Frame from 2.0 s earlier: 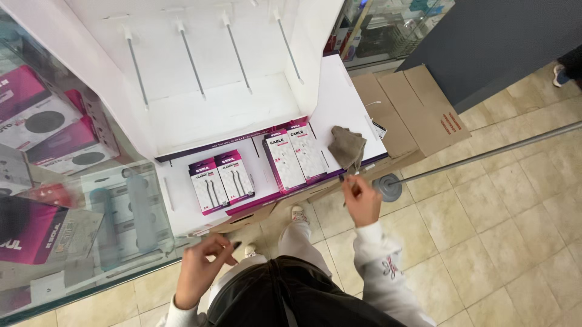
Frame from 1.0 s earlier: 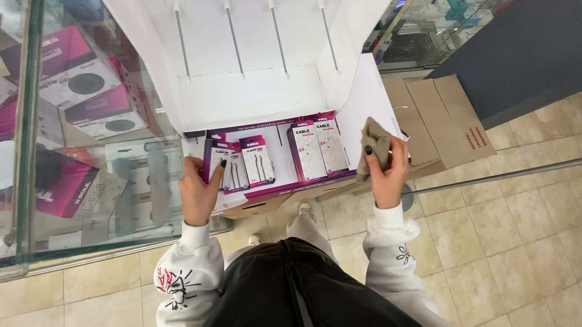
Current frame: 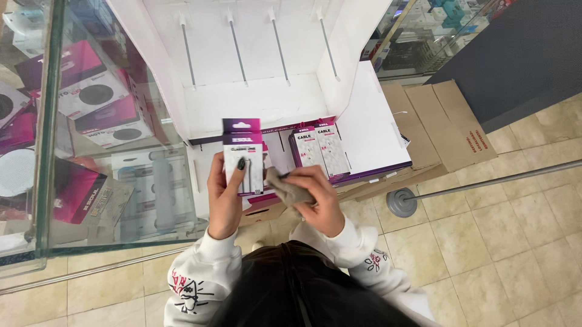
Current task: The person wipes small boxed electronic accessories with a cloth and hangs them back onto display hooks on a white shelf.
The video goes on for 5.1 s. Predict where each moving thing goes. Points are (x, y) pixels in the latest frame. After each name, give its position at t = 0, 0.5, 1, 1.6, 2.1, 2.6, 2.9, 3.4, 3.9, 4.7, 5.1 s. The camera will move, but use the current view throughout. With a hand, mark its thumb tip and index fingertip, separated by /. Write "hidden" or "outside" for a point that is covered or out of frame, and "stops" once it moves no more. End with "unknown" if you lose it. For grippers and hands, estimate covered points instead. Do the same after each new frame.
grey-brown cloth: (289, 189) (271, 196) (294, 183) (293, 197) (298, 194) (296, 194) (301, 195) (309, 199) (303, 208) (286, 171) (292, 169)
Soul Classic One box: (243, 158) (270, 155) (194, 102) (160, 19) (158, 21) (162, 4) outside outside stops
Soul Classic One box: (260, 165) (260, 165) (260, 165) (260, 165) (260, 165) (260, 165) (260, 165) (260, 165) (259, 164) (264, 183) (268, 179)
left hand: (235, 160)/(236, 157) (244, 162)/(261, 147) (199, 127)/(183, 107) (165, 49)/(149, 32) (166, 55)/(144, 38) (161, 26)/(147, 14) outside (191, 78)/(168, 53) (268, 170)/(238, 172) (278, 198)/(245, 169) (279, 198)/(258, 170)
right hand: (280, 199)/(278, 181) (264, 198)/(251, 200) (306, 191)/(292, 179) (299, 199)/(293, 192) (300, 198)/(296, 187) (296, 197)/(295, 187) (298, 199)/(298, 188) (308, 203)/(307, 191) (314, 213)/(298, 201) (283, 182)/(287, 157) (285, 184)/(283, 164)

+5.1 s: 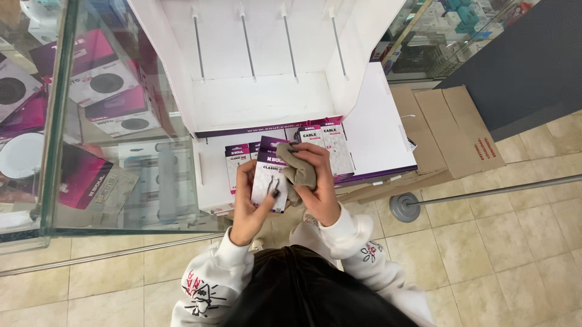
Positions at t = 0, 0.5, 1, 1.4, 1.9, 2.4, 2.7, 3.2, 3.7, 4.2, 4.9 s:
grey-brown cloth: (296, 166) (291, 179) (272, 191) (291, 191) (312, 178) (300, 204) (312, 202) (324, 202) (323, 209) (313, 211) (310, 217)
Soul Classic One box: (272, 174) (269, 165) (276, 158) (279, 164) (257, 148) (251, 26) (252, 12) outside outside stops
left hand: (282, 194)/(262, 166) (243, 167)/(251, 157) (246, 162)/(268, 145) (259, 167)/(285, 162) (238, 151)/(262, 135) (256, 39)/(250, 24) (256, 19)/(250, 6) outside (237, 34)/(209, 25) (243, 168)/(239, 160) (290, 179)/(258, 156)
right hand: (289, 181)/(288, 160) (292, 189)/(290, 170) (270, 208)/(258, 190) (289, 209)/(276, 202) (311, 189)/(301, 179) (305, 207)/(301, 197) (313, 205)/(312, 195) (325, 206)/(326, 194) (323, 214)/(323, 201) (319, 223)/(312, 206) (319, 227)/(308, 210)

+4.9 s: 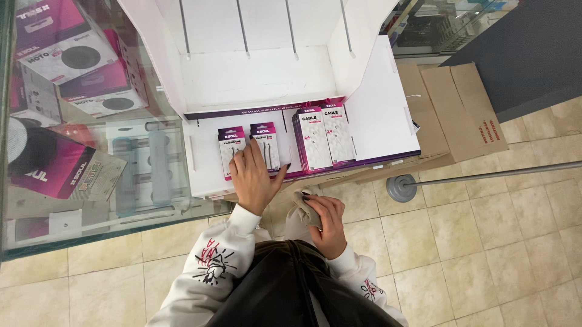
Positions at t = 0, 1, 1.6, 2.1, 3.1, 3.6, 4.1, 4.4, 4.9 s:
grey-brown cloth: (307, 207) (306, 166) (292, 154) (277, 189) (331, 189) (340, 192) (346, 192) (343, 195) (317, 197)
Soul Classic One box: (266, 146) (283, 159) (287, 182) (280, 152) (306, 88) outside outside outside hidden
left hand: (287, 166)/(254, 141) (278, 177)/(273, 148) (264, 173)/(292, 160) (249, 163)/(268, 147) (303, 109)/(302, 78) (316, 2)/outside outside outside (227, 140)/(226, 142)
right hand: (316, 217)/(306, 200) (303, 176)/(306, 152) (287, 173)/(284, 152) (281, 202)/(264, 194) (336, 197)/(333, 184) (342, 197)/(345, 186) (345, 197)/(351, 186) (342, 200)/(346, 189) (324, 201)/(320, 188)

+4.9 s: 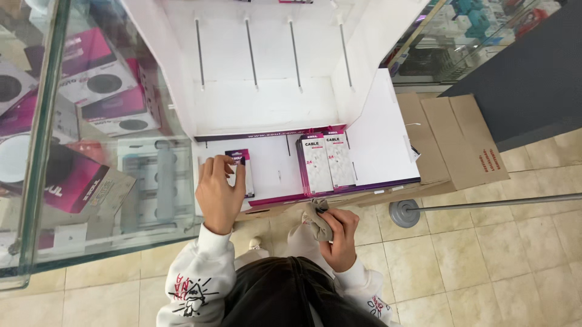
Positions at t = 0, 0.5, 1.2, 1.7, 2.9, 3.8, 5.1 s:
grey-brown cloth: (317, 221) (304, 224) (280, 187) (283, 179) (304, 194) (351, 222) (340, 236)
Soul Classic One box: (240, 172) (236, 172) (264, 208) (277, 218) (278, 200) (428, 34) hidden
left hand: (233, 163)/(233, 165) (258, 181)/(223, 175) (278, 209)/(255, 178) (293, 218)/(271, 172) (274, 195)/(276, 173) (395, 48)/(382, 34) (306, 142)/(311, 150)
right hand: (325, 225)/(321, 212) (306, 235)/(305, 219) (280, 197)/(281, 170) (280, 196)/(274, 177) (299, 208)/(304, 181) (353, 224)/(352, 207) (343, 235)/(340, 220)

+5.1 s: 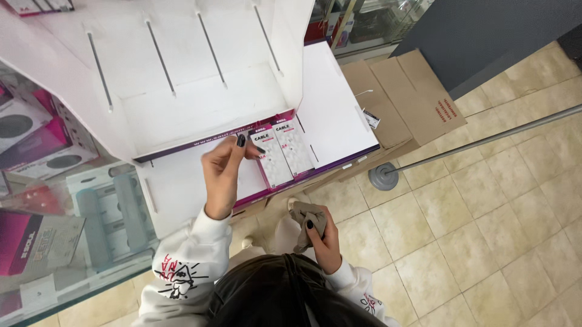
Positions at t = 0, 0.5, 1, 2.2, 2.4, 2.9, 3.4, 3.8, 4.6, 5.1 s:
grey-brown cloth: (308, 223) (305, 234) (320, 227) (292, 181) (272, 182) (271, 190) (241, 212) (238, 194) (271, 198) (270, 209)
Soul cable box with pink loop: (271, 156) (271, 156) (264, 158) (238, 186) (243, 189) (244, 192) (248, 185) (245, 166) (192, 175) (141, 160)
left hand: (243, 141)/(250, 148) (261, 160)/(255, 170) (258, 159)/(254, 168) (229, 197)/(227, 189) (234, 199)/(232, 189) (229, 199)/(229, 191) (228, 202)/(228, 187) (216, 198)/(234, 180) (190, 187)/(195, 178) (138, 178)/(136, 164)
right hand: (310, 222)/(306, 208) (304, 238)/(304, 221) (321, 226)/(318, 214) (284, 181)/(279, 162) (269, 190)/(265, 167) (266, 189)/(262, 172) (241, 211)/(231, 208) (235, 224)/(225, 187) (271, 224)/(257, 202) (289, 215)/(264, 204)

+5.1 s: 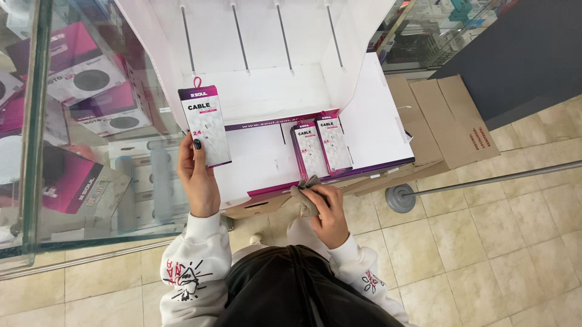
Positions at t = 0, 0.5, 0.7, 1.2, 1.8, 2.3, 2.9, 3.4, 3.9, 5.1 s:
grey-brown cloth: (306, 197) (309, 196) (308, 198) (329, 199) (336, 206) (358, 189) (350, 144) (342, 158) (339, 162) (281, 186)
Soul cable box with pink loop: (206, 126) (204, 121) (206, 104) (196, 53) (196, 47) stops
Soul cable box with pink loop: (310, 151) (310, 151) (310, 151) (310, 151) (310, 151) (322, 139) (325, 135) (328, 162) (354, 147) (270, 125)
left hand: (195, 144)/(195, 132) (194, 138)/(192, 125) (198, 120)/(198, 109) (194, 70)/(184, 63) (290, 137)/(282, 143) (312, 158)/(295, 164) (285, 167)/(282, 169) (290, 187)/(284, 184) (308, 183)/(303, 155) (250, 154)/(265, 147)
right hand: (323, 206)/(303, 190) (321, 201)/(306, 188) (323, 202)/(306, 189) (335, 206)/(326, 192) (340, 212)/(335, 197) (362, 196)/(359, 179) (352, 146)/(353, 129) (334, 159)/(334, 143) (332, 163)/(331, 146) (275, 203)/(272, 182)

